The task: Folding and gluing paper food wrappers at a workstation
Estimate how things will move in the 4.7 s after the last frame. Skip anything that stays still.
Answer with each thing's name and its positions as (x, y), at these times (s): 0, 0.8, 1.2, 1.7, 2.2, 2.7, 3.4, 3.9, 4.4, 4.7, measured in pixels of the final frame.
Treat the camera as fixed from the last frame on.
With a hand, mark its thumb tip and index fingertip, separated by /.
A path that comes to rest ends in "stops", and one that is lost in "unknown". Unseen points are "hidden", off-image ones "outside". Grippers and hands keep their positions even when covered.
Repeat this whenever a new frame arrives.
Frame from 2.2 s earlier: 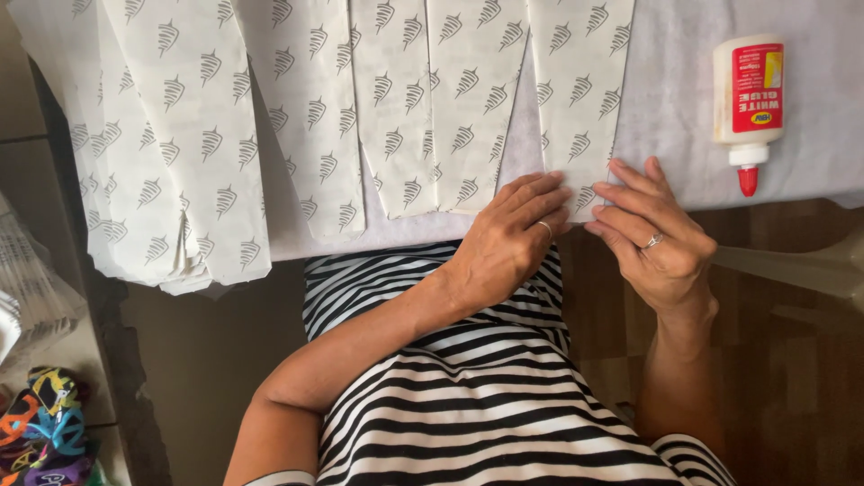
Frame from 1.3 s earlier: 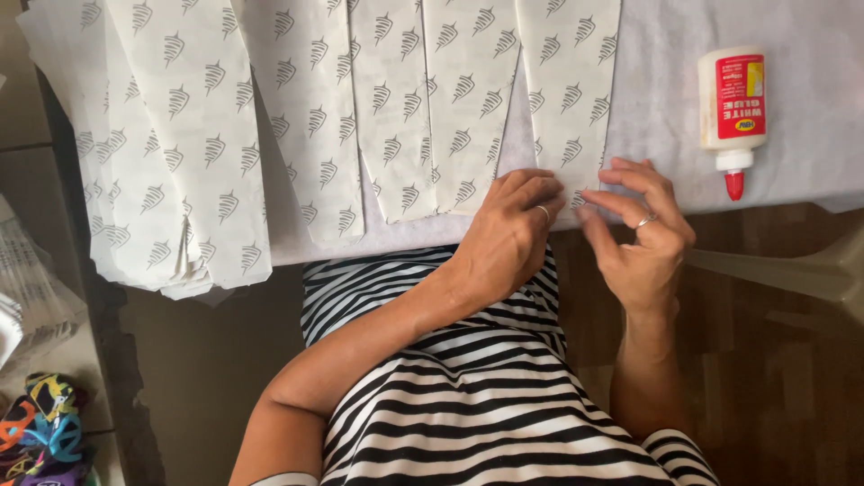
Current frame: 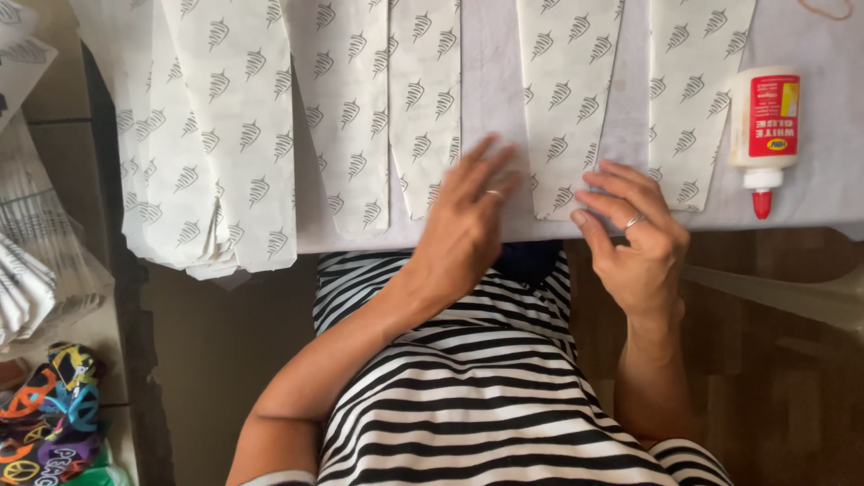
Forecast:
white glue bottle with red label: (765, 127) (765, 127) (815, 122) (860, 139) stops
white patterned paper wrapper: (694, 103) (694, 103) (694, 103) (702, 104) (748, 107) (756, 105) stops
white patterned paper wrapper: (567, 105) (627, 107) (627, 107) (627, 107) (627, 107) (641, 108) (690, 109) (682, 99) (678, 107) (678, 107)
white patterned paper wrapper: (425, 108) (540, 99) (545, 92) (546, 95) (567, 94) (568, 95) (608, 101) (606, 99) (617, 102) (612, 107)
white patterned paper wrapper: (343, 116) (343, 116) (343, 116) (343, 116) (343, 116) (343, 116) (343, 116) (362, 105) (532, 94) (536, 107)
left hand: (495, 195)/(518, 177) (538, 210)/(534, 179) (546, 219)/(541, 181) (545, 213)/(544, 186) (565, 211)/(565, 185) (571, 207)/(564, 187) (602, 204)/(597, 184) (417, 187)/(453, 141) (531, 182)/(571, 128) (538, 188)/(534, 171)
right hand: (570, 209)/(577, 193) (687, 189)/(690, 161) (764, 163)/(817, 124) (670, 177)/(685, 160) (702, 188)/(729, 165) (602, 209)/(614, 186) (607, 204)/(620, 203) (625, 200)/(616, 203) (636, 207)/(602, 196) (635, 212)/(595, 196)

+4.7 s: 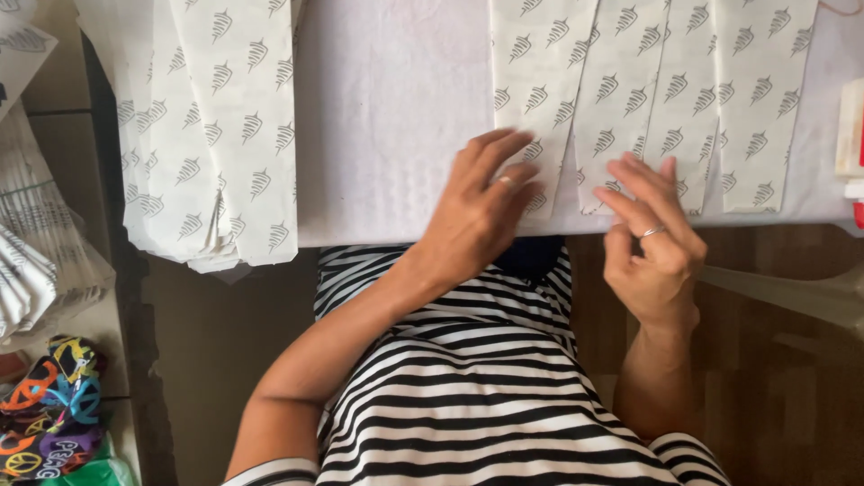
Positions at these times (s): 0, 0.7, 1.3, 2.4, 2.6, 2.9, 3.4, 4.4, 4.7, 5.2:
white patterned paper wrapper: (537, 103) (538, 112) (536, 101) (543, 102) (544, 100) (542, 112) (542, 112) (552, 111) (549, 103) (549, 103)
white patterned paper wrapper: (248, 128) (248, 128) (248, 128) (457, 97) (468, 98) (470, 112) (468, 119) (475, 113) stops
left hand: (538, 184)/(535, 168) (523, 213)/(518, 210) (360, 172)/(382, 152) (478, 154)/(495, 122) (494, 142)/(510, 114) (478, 207)/(475, 195) (472, 229)/(469, 221) (463, 218)/(490, 196) stops
right hand: (636, 209)/(596, 193) (538, 215)/(550, 217) (552, 214)/(537, 200) (571, 212)/(550, 191) (570, 210)/(550, 189) (534, 214)/(524, 197) (482, 226)/(490, 221) (534, 200)/(538, 173) (560, 195)/(564, 169) (677, 192)/(671, 178)

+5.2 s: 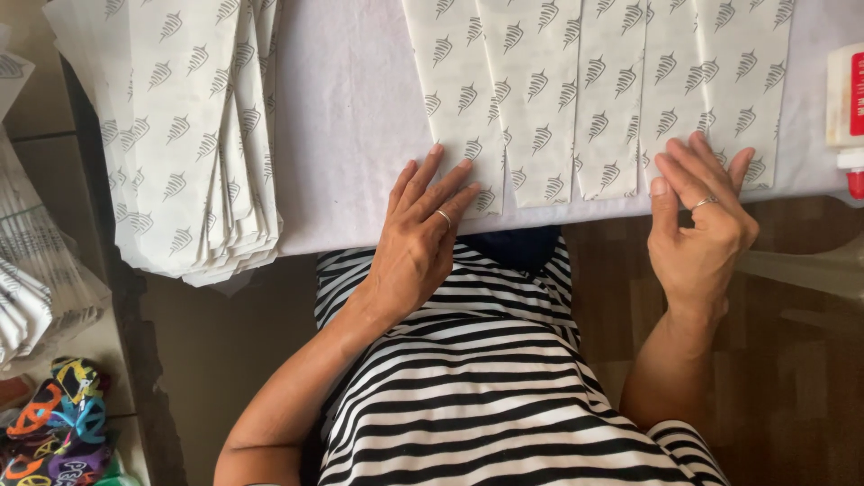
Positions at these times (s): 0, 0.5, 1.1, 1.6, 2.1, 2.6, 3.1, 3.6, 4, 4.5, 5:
white patterned paper wrapper: (672, 92) (661, 73) (664, 81) stops
white patterned paper wrapper: (175, 132) (181, 143) (394, 104) (388, 123) (389, 125) (390, 121) (390, 106) (392, 112) (398, 116) (397, 116) (399, 108)
white patterned paper wrapper: hidden hidden (202, 163) (202, 163) (202, 163) (202, 163) (192, 147) (228, 134) (328, 115) (311, 126) (338, 125)
left hand: (453, 212)/(478, 187) (197, 214)/(193, 129) (396, 171)/(411, 121) (402, 240)/(396, 218) (397, 221)/(394, 221) (388, 219)/(392, 209) (274, 158)/(143, 106) (299, 135)/(239, 107) (413, 144)/(320, 81) (315, 199)/(326, 159) (340, 235)/(333, 208)
right hand: (665, 173)/(658, 160) (618, 165)/(613, 152) (494, 179)/(487, 167) (413, 229)/(416, 214) (410, 219)/(421, 218) (417, 220)/(421, 218) (421, 216)/(419, 218) (419, 216)/(419, 219) (421, 216)/(407, 209) (425, 213)/(403, 213) (402, 219)/(381, 209)

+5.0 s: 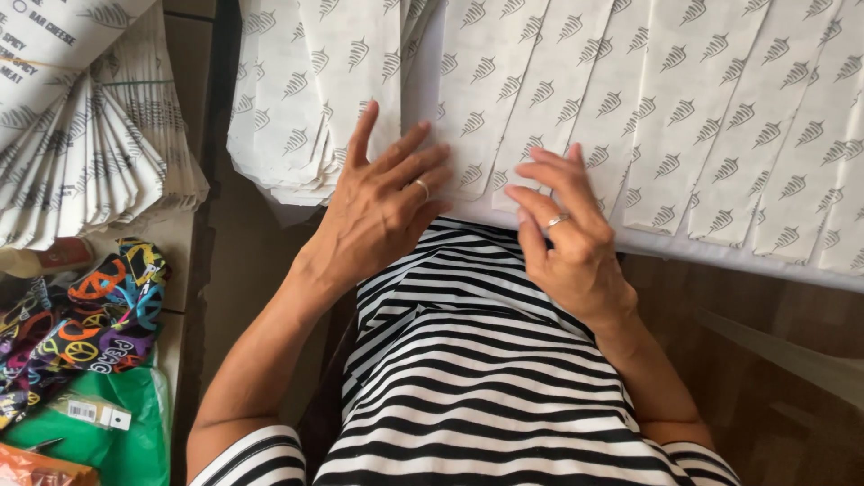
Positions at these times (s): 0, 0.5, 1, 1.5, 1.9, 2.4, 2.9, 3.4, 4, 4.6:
white patterned paper wrapper: (848, 169) (848, 169) (848, 169) (848, 169) (848, 169) outside outside stops
white patterned paper wrapper: (478, 94) (474, 98) (474, 99) (457, 73) stops
left hand: (448, 202)/(454, 174) (434, 200)/(437, 195) (450, 191)/(437, 190) (420, 167)/(447, 177) (657, 193)/(692, 187) (811, 221)/(815, 241) (800, 272)/(809, 251) (786, 273)/(808, 248) (811, 293)/(814, 248) (793, 234)/(811, 244)
right hand: (522, 204)/(508, 188) (458, 205)/(466, 204) (458, 193)/(469, 195) (609, 178)/(634, 151) outside outside outside outside outside outside

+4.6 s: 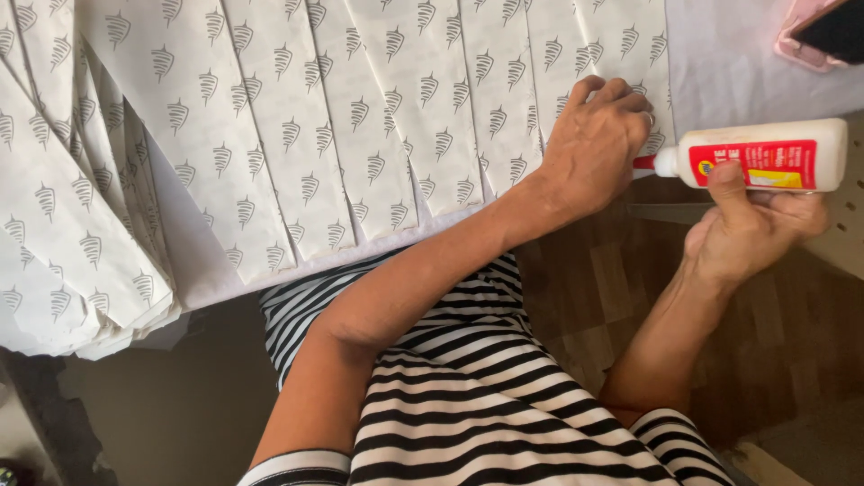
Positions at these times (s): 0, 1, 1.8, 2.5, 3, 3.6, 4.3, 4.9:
white glue bottle with red label: (753, 157) (718, 167) (676, 169) (665, 166) (603, 174) (601, 175) (539, 184) (547, 186)
white patterned paper wrapper: (433, 105) (433, 105) (433, 105) (433, 105) (433, 105) (433, 105) (430, 119) (433, 124)
left hand: (608, 144)/(625, 147) (565, 182)/(553, 175) (545, 164)/(556, 168) (504, 186)/(492, 186) (517, 211)/(493, 187) (478, 176)/(493, 187) (449, 229)/(441, 189) (439, 196)/(442, 194)
right hand: (718, 157)/(765, 152) (689, 168)/(735, 160) (656, 174)/(692, 169) (644, 175)/(694, 153) (588, 181)/(623, 169) (588, 179)/(616, 171) (536, 191)/(561, 167) (544, 191)/(576, 191)

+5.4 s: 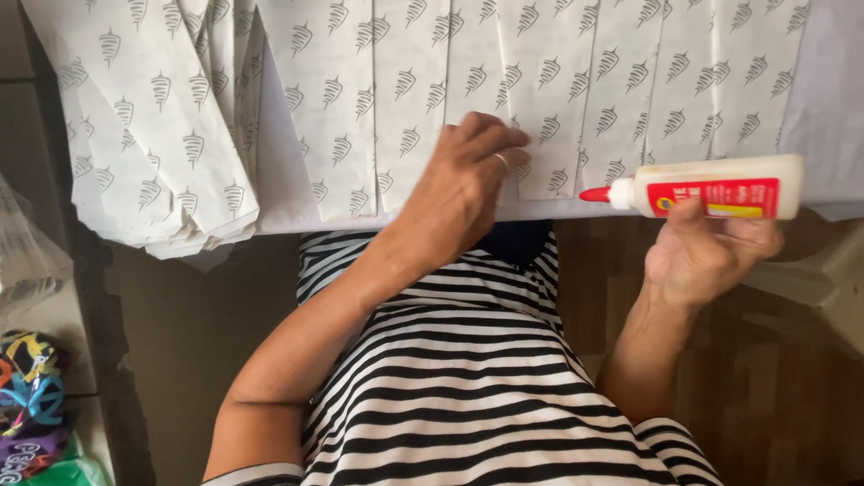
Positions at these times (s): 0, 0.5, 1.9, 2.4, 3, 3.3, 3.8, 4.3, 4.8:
white glue bottle with red label: (707, 189) (568, 181) (535, 174) (491, 177) (497, 178) (525, 178) (385, 177) (444, 167) (420, 172)
white patterned paper wrapper: (409, 103) (409, 103) (406, 107) (402, 108) (397, 111) (386, 107) stops
left hand: (502, 165)/(527, 155) (462, 227)/(466, 184) (405, 208)/(395, 194) (405, 226)/(398, 187) (375, 187)/(390, 194) (338, 189)/(341, 170) (327, 233)/(321, 185) (328, 220)/(320, 194) (287, 206)/(317, 199)
right hand: (683, 190)/(723, 178) (542, 204)/(580, 173) (514, 187)/(539, 182) (473, 193)/(495, 196) (480, 207)/(507, 174) (507, 191)/(537, 173) (368, 198)/(389, 189) (430, 200)/(449, 159) (407, 203)/(422, 165)

